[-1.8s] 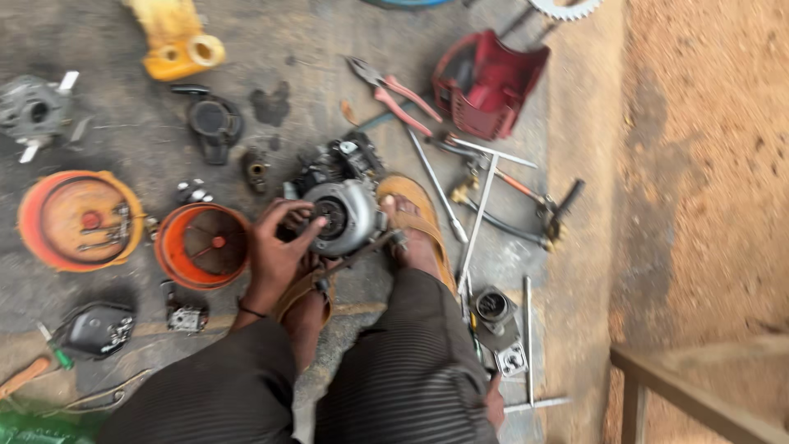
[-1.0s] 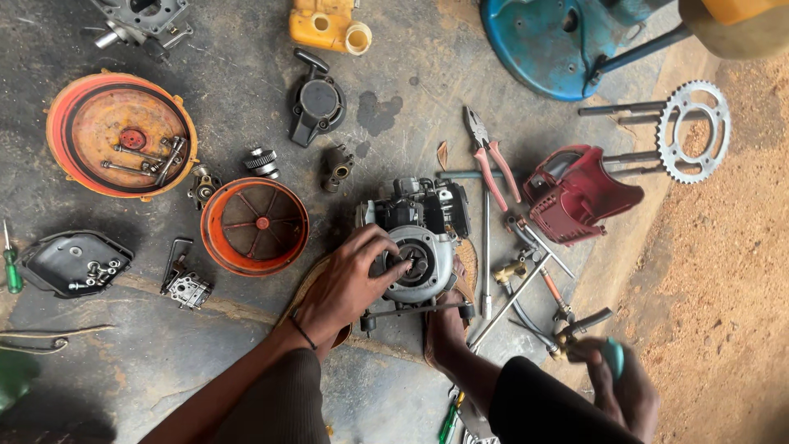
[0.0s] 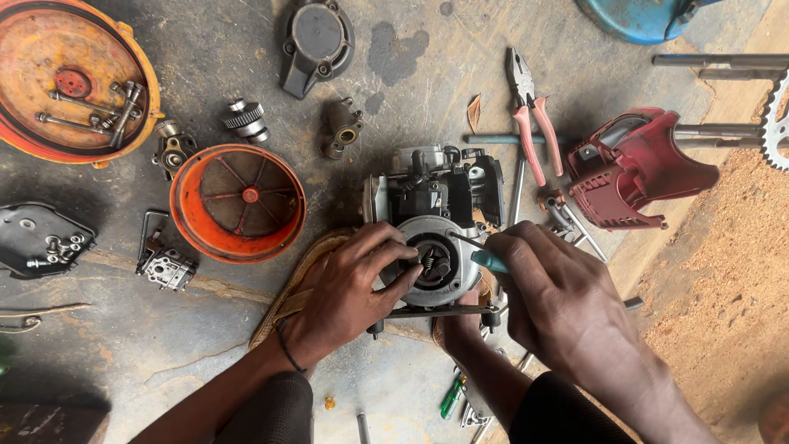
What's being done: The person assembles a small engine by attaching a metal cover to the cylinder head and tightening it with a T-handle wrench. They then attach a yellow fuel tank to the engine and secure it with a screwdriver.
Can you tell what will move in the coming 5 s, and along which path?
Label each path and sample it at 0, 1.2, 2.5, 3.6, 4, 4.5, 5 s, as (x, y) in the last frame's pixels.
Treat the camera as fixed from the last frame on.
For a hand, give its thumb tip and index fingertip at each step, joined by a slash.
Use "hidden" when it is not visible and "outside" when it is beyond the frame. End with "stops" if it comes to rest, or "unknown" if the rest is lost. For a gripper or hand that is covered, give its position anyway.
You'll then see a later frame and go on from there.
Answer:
small metal engine: (432, 234) (431, 229) (449, 276) stops
small teal-handled T key: (485, 257) (475, 252) (487, 330) stops
large T-handle socket wrench: (519, 185) (519, 185) (542, 203) (518, 267) (527, 236) (482, 242) (484, 230)
left hand: (416, 274)/(409, 259) (419, 275)/(415, 253) (279, 283)/(284, 266) (514, 321)/(525, 300) (527, 288)/(516, 273) (521, 293)/(509, 283) (551, 297)/(550, 257)
right hand: (516, 295)/(488, 245) (512, 327)/(538, 235) (541, 215)/(533, 216) outside outside (593, 364)/(636, 333) outside/(774, 427)

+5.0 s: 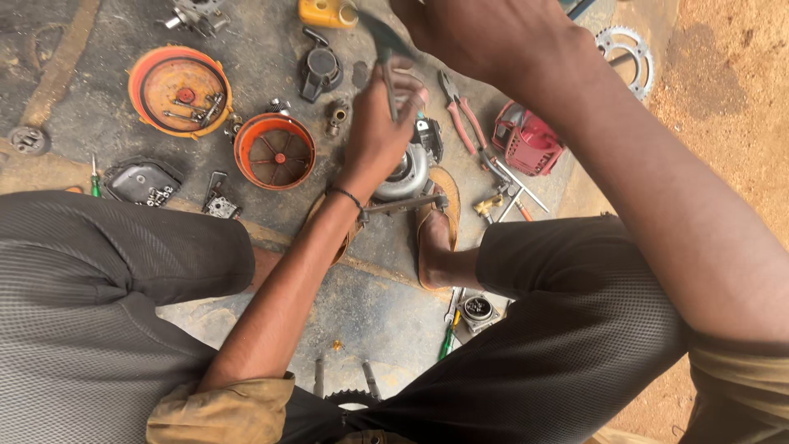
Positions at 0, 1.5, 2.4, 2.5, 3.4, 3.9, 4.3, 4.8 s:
large T-handle socket wrench: (390, 80) (398, 62) (363, 75) (361, 76) (377, 85) (400, 76) (402, 68) (399, 43)
left hand: (425, 93)/(414, 67) (430, 90)/(416, 87) (412, 119)/(397, 96) (412, 121)/(401, 100) (412, 219)/(368, 153) (412, 212)/(370, 145) (416, 212)/(372, 143) (400, 126)/(399, 121)
right hand: (416, 4)/(430, 0) (389, 6)/outside (374, 41)/(374, 32) (364, 43)/(366, 28) (351, 78)/(367, 33) (377, 40)/(410, 26) (363, 24)/(393, 3) (382, 16)/outside

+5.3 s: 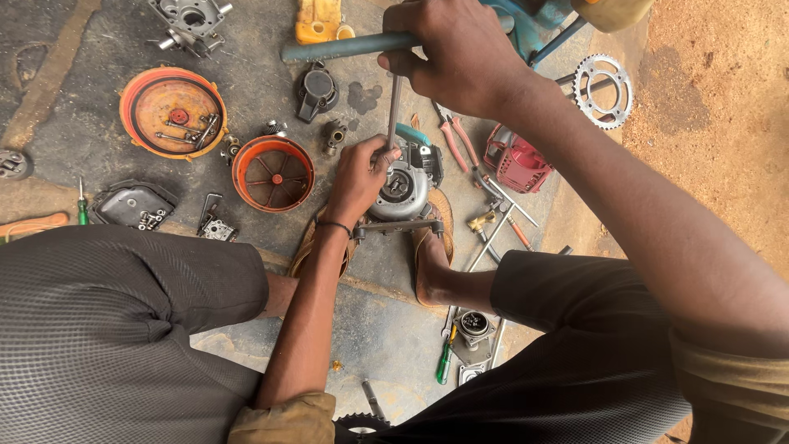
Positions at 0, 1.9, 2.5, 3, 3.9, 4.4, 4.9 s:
large T-handle socket wrench: (397, 84) (377, 94) (383, 87) (376, 90) (389, 111) (408, 124) (412, 151)
left hand: (396, 153)/(395, 149) (401, 118)/(384, 95) (421, 161)/(395, 110) (413, 244)/(377, 164) (417, 237)/(375, 162) (416, 240)/(374, 164) (415, 237)/(372, 171)
right hand: (392, 61)/(400, 48) (405, 51)/(365, 22) (364, 59)/(383, 33) (352, 57)/(368, 47) (365, 122)/(371, 124) (423, 227)/(406, 232) (418, 215)/(397, 219)

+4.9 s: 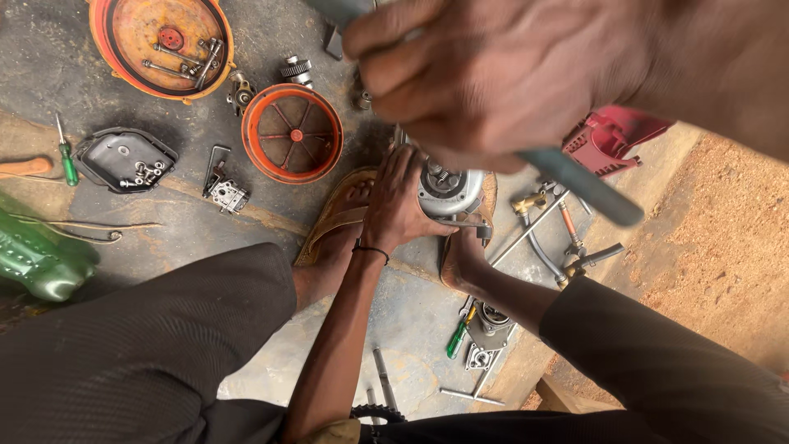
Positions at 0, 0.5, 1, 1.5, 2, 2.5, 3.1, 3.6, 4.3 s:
small metal engine: (446, 185) (450, 179) (452, 173) (448, 170) (447, 175) (446, 172) (454, 178) (455, 185) (481, 171)
large T-handle socket wrench: (475, 117) (496, 118) (480, 59) (555, 144) (544, 158) (509, 144) (552, 129) (565, 154) outside
left hand: (453, 233)/(421, 142) (452, 238)/(432, 141) (450, 239)/(432, 138) (446, 243)/(429, 138) (445, 246)/(430, 142) (446, 245)/(424, 144) (443, 249)/(435, 150) (436, 255)/(434, 152) (482, 166)/(484, 138)
right hand: (461, 201)/(435, 197) (461, 217)/(444, 216) (525, 113)/(503, 125) (699, 58)/(618, 119) (512, 164)/(539, 137) (453, 199)/(440, 207) (455, 226)/(449, 229) (529, 149)/(503, 148) outside

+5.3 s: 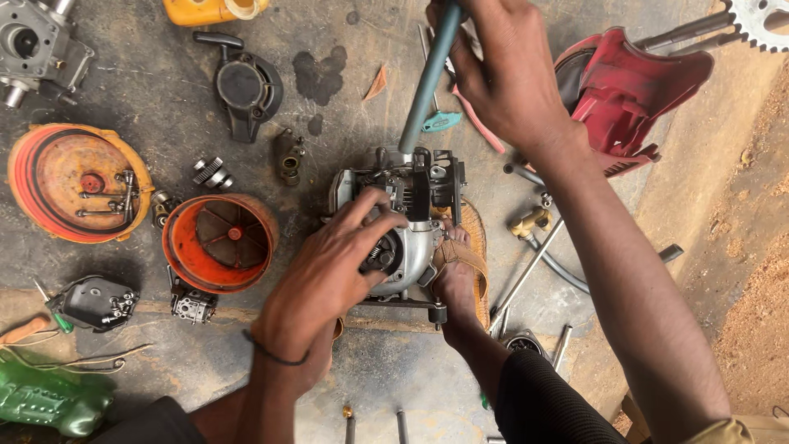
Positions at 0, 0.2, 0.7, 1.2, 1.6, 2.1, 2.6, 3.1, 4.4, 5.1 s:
small metal engine: (399, 228) (396, 226) (393, 229) (394, 229) (392, 230) (394, 229) (394, 229) (394, 231) (396, 212) (397, 222)
large T-handle socket wrench: (444, 49) (452, 51) (438, 59) (367, 61) (381, 59) (422, 58) (404, 74) stops
left hand: (380, 275)/(406, 217) (353, 275)/(381, 228) (357, 269)/(378, 250) (360, 263)/(377, 256) (356, 258)/(381, 249) (362, 251)/(389, 239) (359, 252)/(387, 246) (402, 290)/(391, 231) (401, 277)/(342, 204) (348, 249)/(350, 185)
right hand: (455, 39)/(449, 25) (451, 49)/(446, 30) (451, 60)/(431, 38) (384, 48)/(377, 31) (402, 48)/(399, 39) (407, 67)/(361, 44) (447, 105)/(439, 91) (458, 218)/(467, 182) (415, 244)/(448, 161) (463, 210)/(452, 177)

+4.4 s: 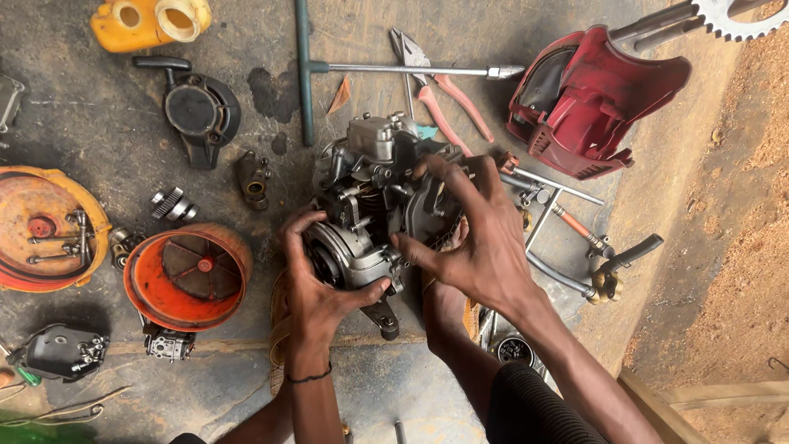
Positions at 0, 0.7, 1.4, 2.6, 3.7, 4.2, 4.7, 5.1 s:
small metal engine: (380, 216) (380, 226) (375, 200) (321, 253) (372, 167) (360, 173) stops
yellow plastic fuel tank: (148, 21) (148, 21) (148, 21) (148, 21) (133, 4) (383, 342) (429, 265) (462, 282)
left hand: (389, 283)/(324, 211) (332, 260)/(331, 190) (308, 220)/(307, 168) (315, 265)/(260, 213) (174, 21)/outside (492, 257)/(422, 195) (411, 334)/(356, 244) (389, 336)/(392, 278)
right hand: (401, 249)/(429, 163) (447, 213)/(435, 179) (444, 296)/(408, 257) (389, 278)/(426, 199) (448, 201)/(471, 175) (443, 337)/(518, 224) (487, 244)/(482, 219) (534, 291)/(524, 231)

